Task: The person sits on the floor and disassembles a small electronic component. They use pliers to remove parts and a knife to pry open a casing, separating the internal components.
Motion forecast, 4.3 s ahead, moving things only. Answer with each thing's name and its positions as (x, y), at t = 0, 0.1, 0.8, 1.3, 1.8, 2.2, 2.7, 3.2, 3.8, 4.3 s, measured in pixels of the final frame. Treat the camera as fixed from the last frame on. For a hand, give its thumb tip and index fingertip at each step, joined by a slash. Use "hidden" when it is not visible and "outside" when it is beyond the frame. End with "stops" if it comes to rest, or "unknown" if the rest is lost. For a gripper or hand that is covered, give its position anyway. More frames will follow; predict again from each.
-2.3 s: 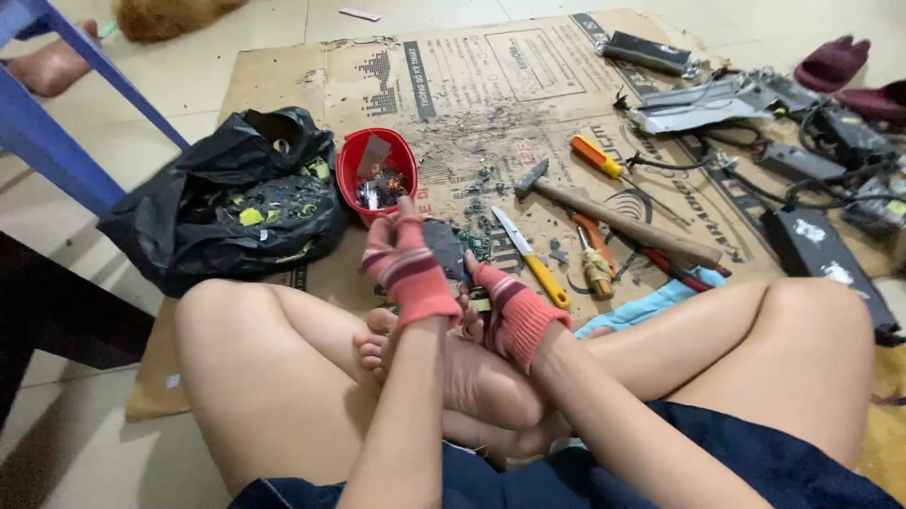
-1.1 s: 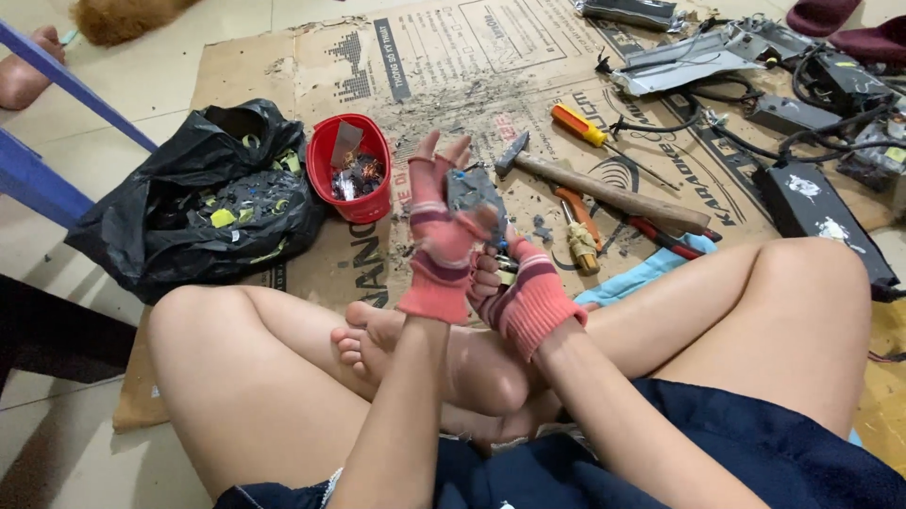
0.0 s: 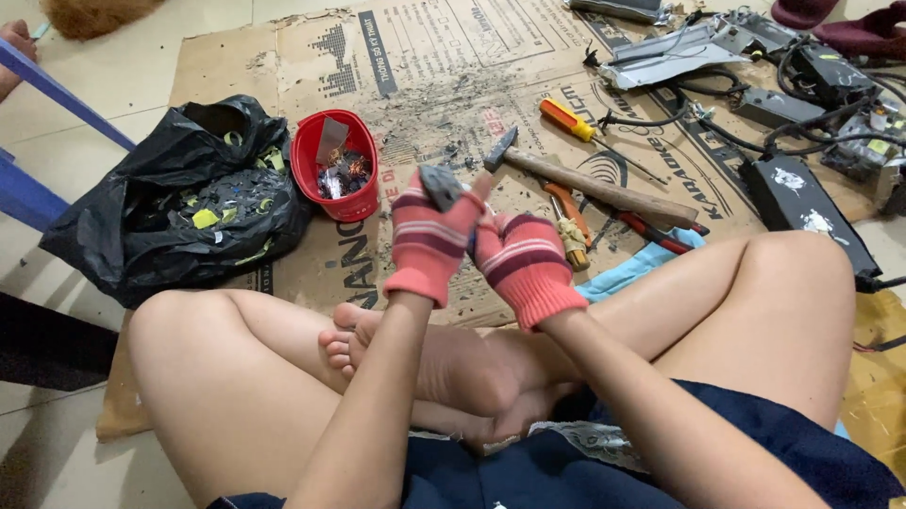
green circuit board with gray potting: (447, 194) (449, 195) (445, 208) (437, 231) (418, 246) (427, 270) (426, 263) (500, 252) (486, 215) (425, 218)
small yellow transformer: hidden hidden hidden (480, 233) (460, 246) (469, 271) (474, 269) hidden hidden hidden
left hand: (504, 181)/(455, 176) (462, 168)/(460, 190) (458, 179)/(436, 181) (417, 162)/(425, 202) (381, 189)/(409, 228) (399, 208)/(446, 259) (407, 220)/(378, 297) (528, 259)/(499, 227) (528, 224)/(466, 185) (441, 181)/(417, 201)
right hand: (480, 224)/(481, 252) (484, 218)/(489, 245) (482, 239)/(476, 247) (501, 222)/(503, 218) (625, 186)/(609, 251) (601, 198)/(612, 274) (542, 213)/(518, 233) (507, 255)/(502, 273) (525, 239)/(517, 235) (483, 256)/(482, 244)

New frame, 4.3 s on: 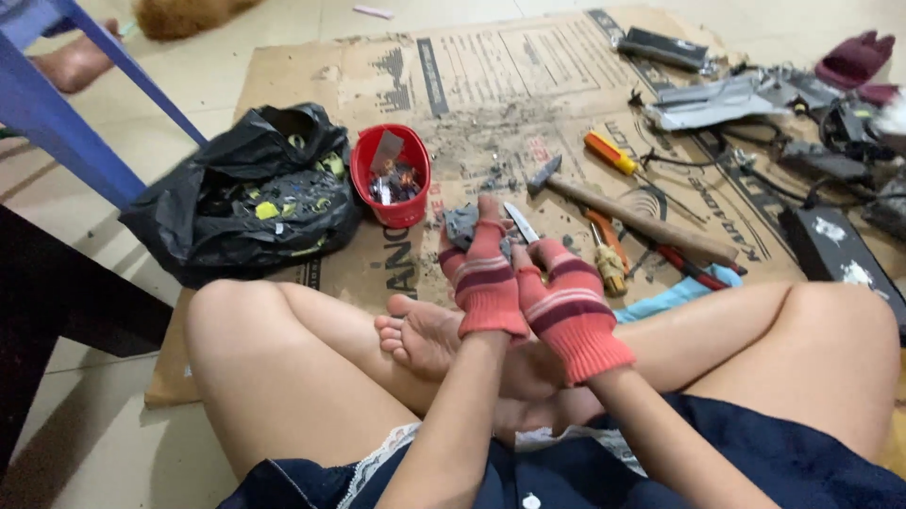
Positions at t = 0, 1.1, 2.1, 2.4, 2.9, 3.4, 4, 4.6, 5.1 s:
green circuit board with gray potting: (467, 229) (456, 222) (510, 241) (628, 223) (722, 238) (659, 208) (472, 230) (459, 265) (447, 268)
small yellow transformer: hidden hidden hidden hidden hidden hidden (535, 283) (529, 308) (508, 324)
silver metal power supply box: hidden (897, 175) (897, 175) (897, 175) outside (884, 175) stops
left hand: (486, 196)/(460, 213) (485, 207)/(434, 207) (545, 235)/(513, 213) (656, 227)/(641, 213) (745, 250)/(738, 233) (684, 214)/(670, 198) (507, 202)/(460, 210) (473, 239)/(456, 259) (466, 247)/(441, 260)
right hand: (520, 269)/(517, 258) (508, 277)/(511, 272) (602, 281)/(602, 238) (822, 234)/(851, 197) outside (807, 182)/(817, 174) (622, 243)/(624, 239) (564, 267)/(562, 263) (559, 279)/(555, 279)

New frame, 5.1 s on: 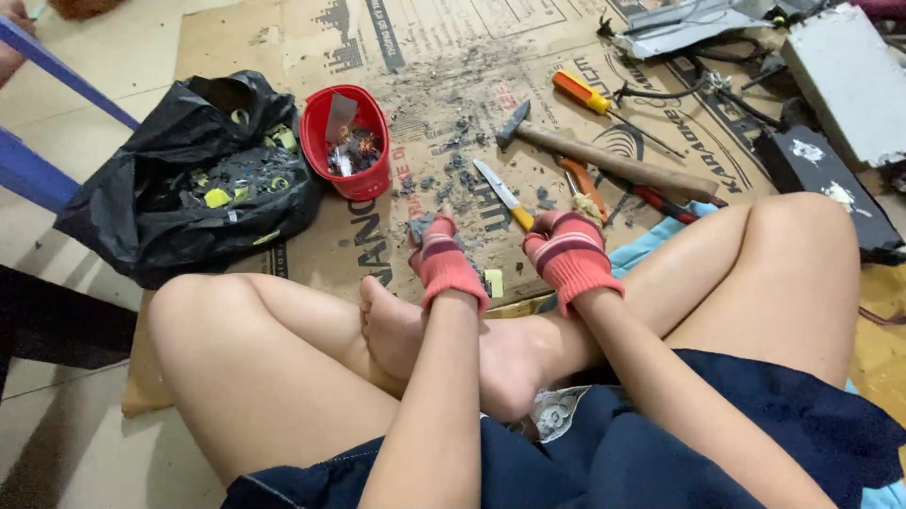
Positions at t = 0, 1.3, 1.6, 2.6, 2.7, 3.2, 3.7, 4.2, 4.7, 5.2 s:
green circuit board with gray potting: (426, 233) (427, 231) (431, 231) (434, 234) (433, 236) (450, 230) (612, 168) (634, 140) (634, 139) (635, 151)
small yellow transformer: (493, 283) (467, 272) (469, 274) (471, 276) (471, 278) (485, 278) (641, 220) (657, 188) (657, 186) (658, 199)
silver metal power supply box: (854, 82) (854, 82) (854, 82) (854, 82) (854, 82) (854, 82) (854, 82) (876, 68) outside outside
red and black pliers: (662, 204) (662, 204) (662, 204) (639, 177) (636, 180) (640, 215) stops
left hand: (442, 210)/(419, 226) (372, 196)/(401, 199) (377, 197)/(405, 199) (382, 199)/(409, 203) (384, 199)/(409, 205) (397, 187)/(424, 191) (570, 127)/(592, 130) (601, 99)/(619, 104) (601, 99)/(619, 103) (604, 107)/(622, 111)
right hand: (532, 238)/(530, 237) (552, 189)/(555, 182) (534, 221)/(524, 214) (606, 212)/(614, 209) (612, 210)/(621, 206) (651, 182)/(663, 177) (855, 153)/outside (852, 119)/outside outside/(899, 86) outside

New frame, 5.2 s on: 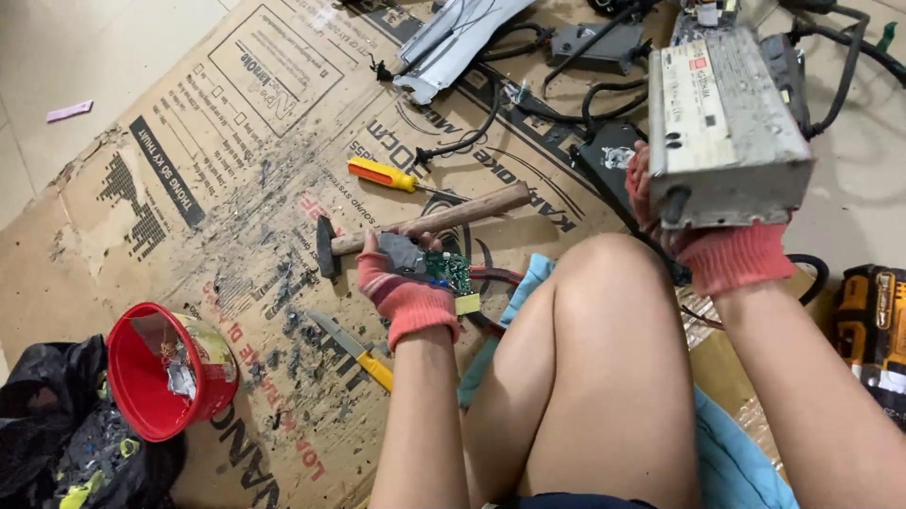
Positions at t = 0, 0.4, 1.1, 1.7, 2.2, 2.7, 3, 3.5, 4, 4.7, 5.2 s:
green circuit board with gray potting: (422, 263) (433, 263) (435, 265) (418, 271) (377, 296) (325, 337) (270, 396) (272, 412) (239, 431) (168, 413) (196, 401)
small yellow transformer: (467, 304) (479, 306) (479, 307) (466, 311) (429, 332) (381, 370) (328, 416) (335, 431) (306, 448) (266, 452) (230, 456)
silver metal power supply box: (725, 127) (728, 159) (727, 157) (690, 161) (712, 54) (625, 107) stops
red and black pliers: (487, 293) (487, 293) (487, 293) (487, 293) (487, 293) (487, 293) (487, 293) (422, 254) (339, 418) outside outside
left hand: (365, 236)/(386, 230) (378, 235)/(402, 230) (379, 236)/(398, 232) (358, 247)/(384, 240) (315, 279)/(329, 271) (252, 330)/(273, 316) (190, 395)/(211, 388) (201, 404)/(236, 388) (155, 446)/(182, 419) (215, 406)/(208, 381) (158, 379)/(207, 336)
right hand: (763, 134)/(674, 113) (737, 159)/(662, 141) (738, 157)/(670, 129) (763, 147)/(681, 120) (714, 43)/(695, 49) (568, 138)/(568, 132) (429, 257)/(434, 247) (404, 279)/(409, 282) (330, 465)/(333, 461) outside outside

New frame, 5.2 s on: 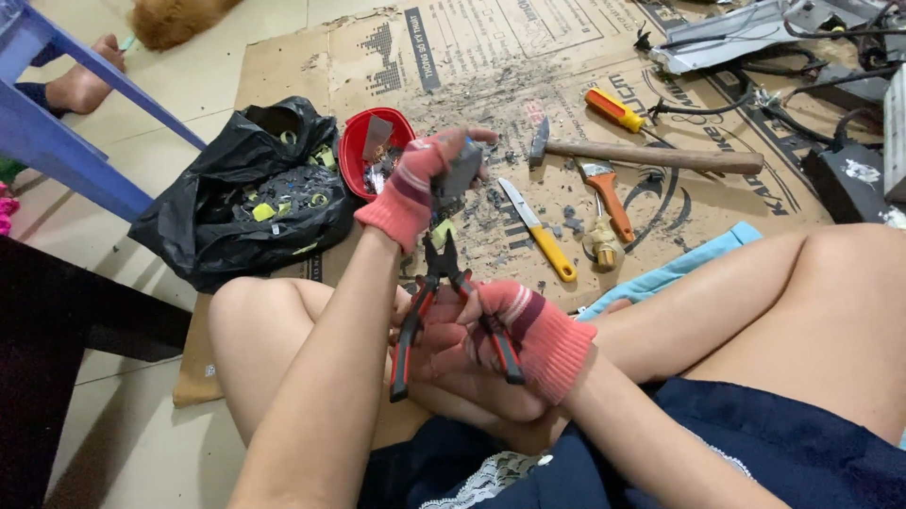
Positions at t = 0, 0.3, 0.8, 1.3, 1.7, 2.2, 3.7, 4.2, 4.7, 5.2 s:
green circuit board with gray potting: (457, 170) (463, 178) (472, 210) (475, 196) (445, 171) (419, 215) (428, 253) stops
small yellow transformer: (443, 233) hidden hidden hidden (475, 224) (460, 242) (474, 234) (447, 234) (484, 241) (495, 249)
red and black pliers: (449, 297) (451, 289) (481, 306) (496, 309) (495, 265) (504, 284) (523, 290) (585, 246) (642, 186) (642, 186)
left hand: (466, 125)/(491, 129) (481, 147)/(497, 134) (489, 175)/(516, 186) (501, 165)/(508, 157) (400, 105)/(449, 133) (383, 181)/(428, 178) (465, 222)/(458, 228) (427, 223)/(433, 227) (501, 237)/(480, 227) (502, 239)/(499, 234)
right hand: (451, 312)/(451, 298) (469, 312)/(413, 293) (475, 275)/(445, 299) (471, 309)/(472, 317) (499, 297)/(516, 300) (505, 306)/(510, 303) (509, 259)/(492, 289) (568, 217)/(558, 218) (522, 232)/(534, 226) (544, 226)/(536, 238)

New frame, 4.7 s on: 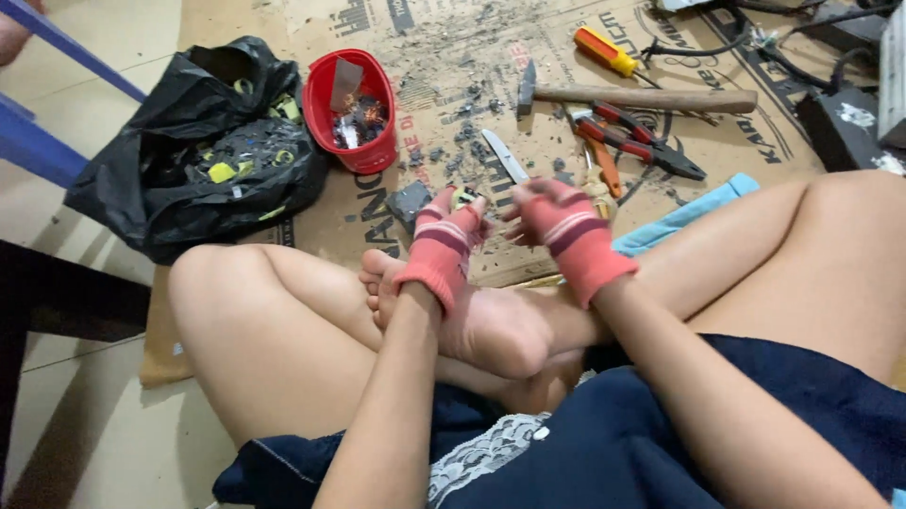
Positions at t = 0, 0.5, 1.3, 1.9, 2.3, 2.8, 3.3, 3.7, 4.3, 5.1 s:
small yellow transformer: (464, 199) (476, 207) (492, 210) (492, 213) (497, 216) (504, 228) (500, 220) (502, 223) (508, 209) (517, 218)
left hand: (483, 195)/(460, 184) (484, 196)/(480, 192) (495, 204)/(492, 195) (501, 217)/(496, 203) (512, 236)/(497, 198) (518, 247)/(505, 209) (509, 240)/(497, 213) (502, 231)/(501, 213) (501, 212)/(488, 201) (489, 207)/(491, 212)
right hand: (507, 189)/(518, 182) (530, 182)/(521, 195) (520, 217)/(514, 221) (515, 196)/(516, 204) (513, 209)/(518, 204) (517, 210)/(516, 224) (506, 206)/(510, 210) (504, 220)/(510, 220) (524, 200)/(525, 200) (529, 220)/(528, 200)

